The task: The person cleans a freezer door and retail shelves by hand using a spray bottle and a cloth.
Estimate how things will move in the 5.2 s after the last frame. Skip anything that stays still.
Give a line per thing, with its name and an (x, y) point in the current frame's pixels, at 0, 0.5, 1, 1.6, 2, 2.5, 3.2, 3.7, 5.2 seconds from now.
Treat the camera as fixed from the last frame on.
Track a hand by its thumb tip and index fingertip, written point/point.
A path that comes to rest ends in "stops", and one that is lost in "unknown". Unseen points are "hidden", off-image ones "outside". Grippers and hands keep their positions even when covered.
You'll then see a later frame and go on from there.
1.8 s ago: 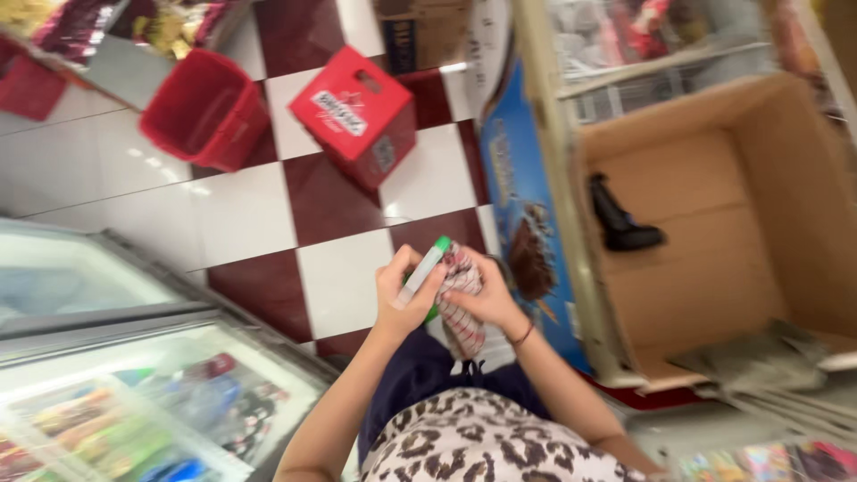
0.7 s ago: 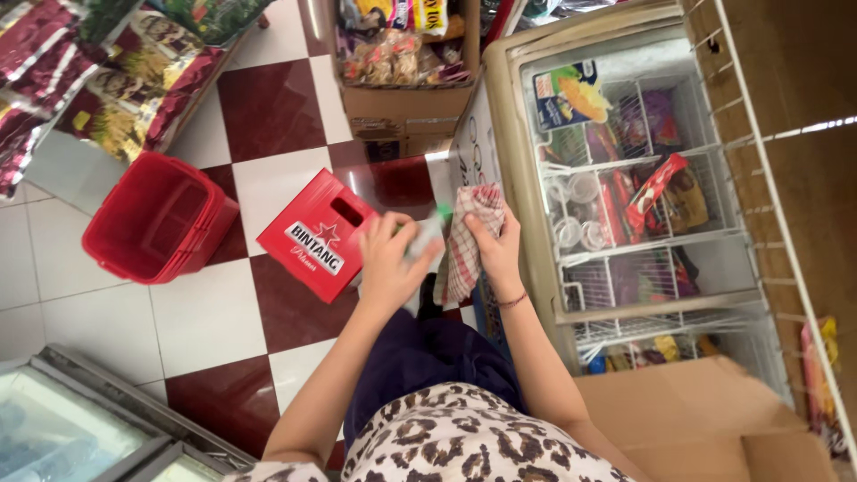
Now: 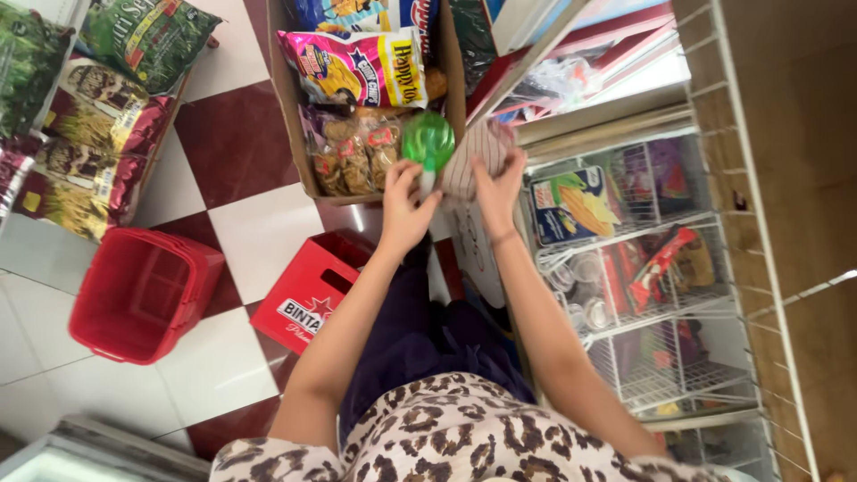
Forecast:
green spray bottle: (427, 145) (418, 135) (424, 127) stops
red and white checkered cloth: (475, 157) (441, 121) (452, 130) stops
black barcode scanner: outside outside outside outside outside outside outside (549, 422) (404, 151)
olive green cloth: outside outside outside outside outside outside outside (591, 439) (446, 162)
left hand: (437, 194)/(425, 168) (425, 174)/(422, 150) (524, 229)/(532, 208) outside outside outside outside (544, 478)/(570, 429) (424, 192)/(393, 155)
right hand: (477, 159)/(503, 151) (442, 149)/(448, 119) (547, 232)/(560, 218) outside outside outside outside (596, 463)/(619, 437) (445, 212)/(450, 186)

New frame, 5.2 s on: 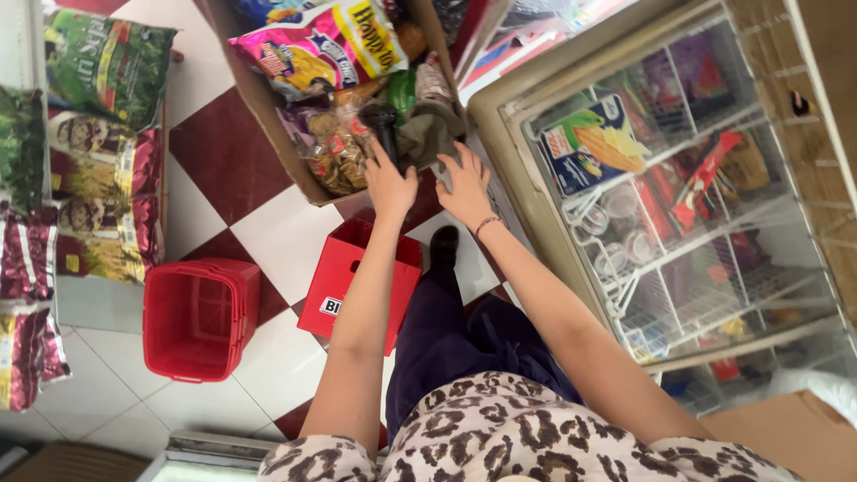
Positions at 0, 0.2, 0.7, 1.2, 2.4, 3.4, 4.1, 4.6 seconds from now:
open plain cardboard box: (790, 435) (790, 435) (790, 435) outside outside outside (103, 450) (115, 357)
left hand: (414, 171)/(371, 139) (429, 190)/(401, 153) (667, 393)/(690, 375) outside outside outside outside (159, 414)/(168, 414)
right hand: (441, 187)/(440, 157) (468, 205)/(470, 179) (681, 394)/(702, 388) outside outside outside (210, 405)/(226, 413) (179, 352)/(189, 357)

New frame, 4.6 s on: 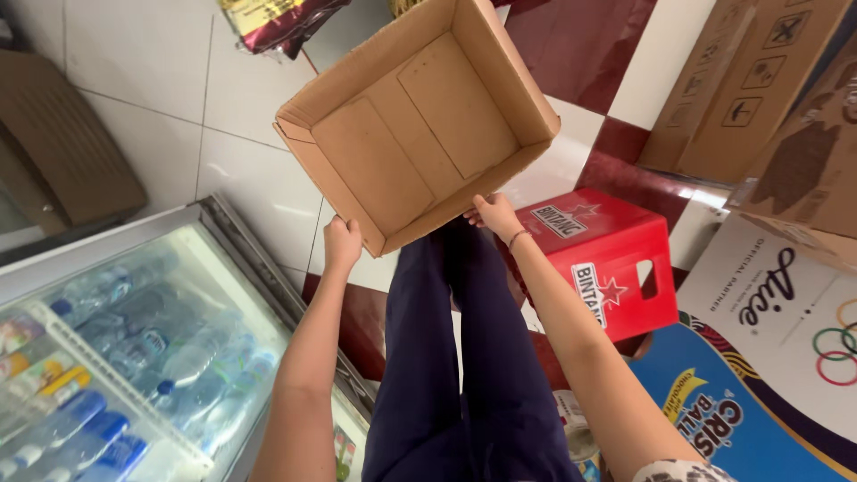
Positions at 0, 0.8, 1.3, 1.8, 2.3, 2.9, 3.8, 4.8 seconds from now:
open plain cardboard box: (415, 123) (411, 124) (408, 118) (392, 65) stops
red Bintang crate: (599, 265) (599, 265) (599, 265) (599, 265) (609, 277) (603, 273) (570, 275) (468, 248)
left hand: (351, 217)/(351, 223) (353, 203)/(350, 207) (356, 199)/(336, 192) (468, 256)/(466, 237) (556, 293)/(551, 256) (556, 292)/(537, 281) (524, 304)/(522, 299) (408, 263)/(411, 262)
right hand: (470, 189)/(461, 201) (457, 177)/(451, 190) (466, 183)/(458, 188) (600, 286)/(609, 278) (638, 328)/(655, 343) (659, 284)/(697, 278) (647, 286)/(656, 277) (524, 236)/(531, 223)

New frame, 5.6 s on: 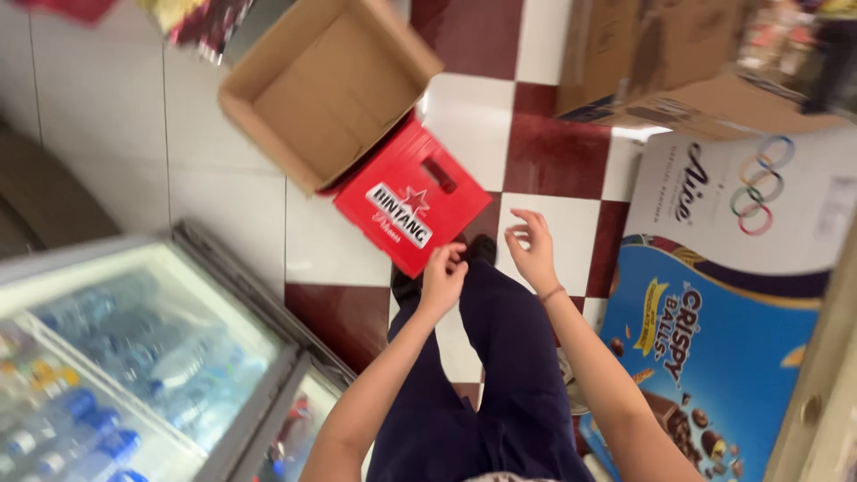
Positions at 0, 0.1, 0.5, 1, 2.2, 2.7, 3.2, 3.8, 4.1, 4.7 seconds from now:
black barcode scanner: (830, 74) (830, 74) (830, 74) (830, 74) (830, 74) (830, 74) (830, 74) (830, 74) (843, 52) (811, 72)
left hand: (463, 264)/(460, 247) (491, 274)/(494, 260) (702, 203)/(709, 193) (833, 116)/(839, 108) outside outside outside outside outside (799, 30)/outside
right hand: (508, 233)/(512, 212) (549, 242)/(557, 221) (765, 222)/(789, 202) outside outside (856, 109)/outside outside outside (831, 51)/outside (838, 68)/(846, 71)

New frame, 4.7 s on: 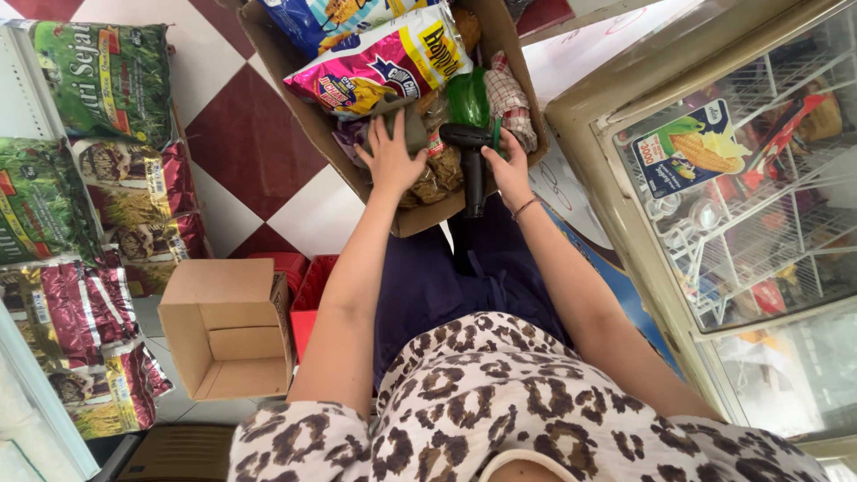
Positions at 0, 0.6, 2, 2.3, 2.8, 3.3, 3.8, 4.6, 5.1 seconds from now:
green spray bottle: (470, 102) (492, 121) (705, 229) outside outside hidden hidden outside outside
left hand: (426, 154)/(402, 107) (479, 179)/(446, 122) (751, 239)/(763, 204) unknown
right hand: (483, 149)/(499, 122) (512, 133)/(521, 105) (711, 307)/(817, 257) outside outside unknown

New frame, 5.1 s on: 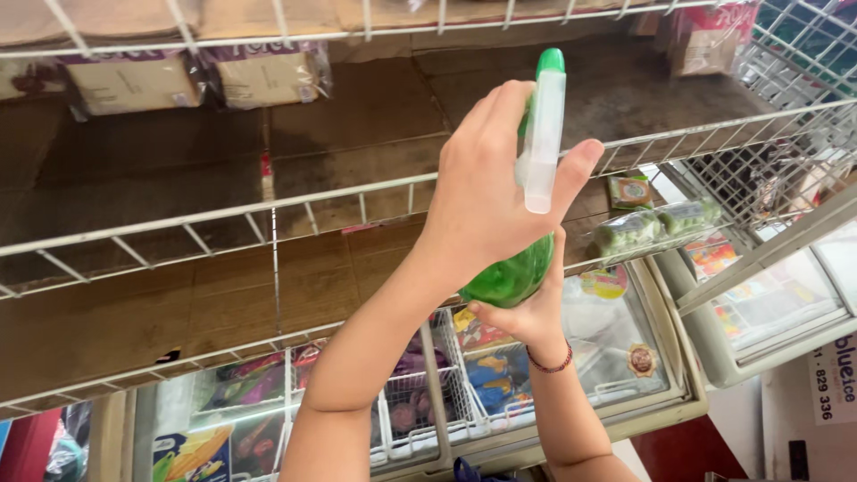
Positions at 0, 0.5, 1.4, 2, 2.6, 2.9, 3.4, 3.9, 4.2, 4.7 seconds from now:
green spray bottle: (512, 261) (549, 251) (779, 210) (751, 261) (672, 268) (624, 278) (530, 297) (336, 350) (175, 395) outside
left hand: (594, 149)/(541, 117) (631, 152)/(595, 128) outside outside/(814, 189) (733, 198)/(706, 182) (669, 205)/(639, 192) (551, 220)/(516, 213) (329, 266)/(295, 248) (142, 303)/(101, 287) outside
right hand: (472, 301)/(528, 218) (499, 293)/(564, 217) (695, 244)/(780, 187) (697, 283)/(744, 249) (630, 311)/(662, 250) (591, 324)/(613, 253) (513, 342)/(519, 261) (334, 401)/(354, 307) (194, 447)/(224, 343) outside/(40, 381)

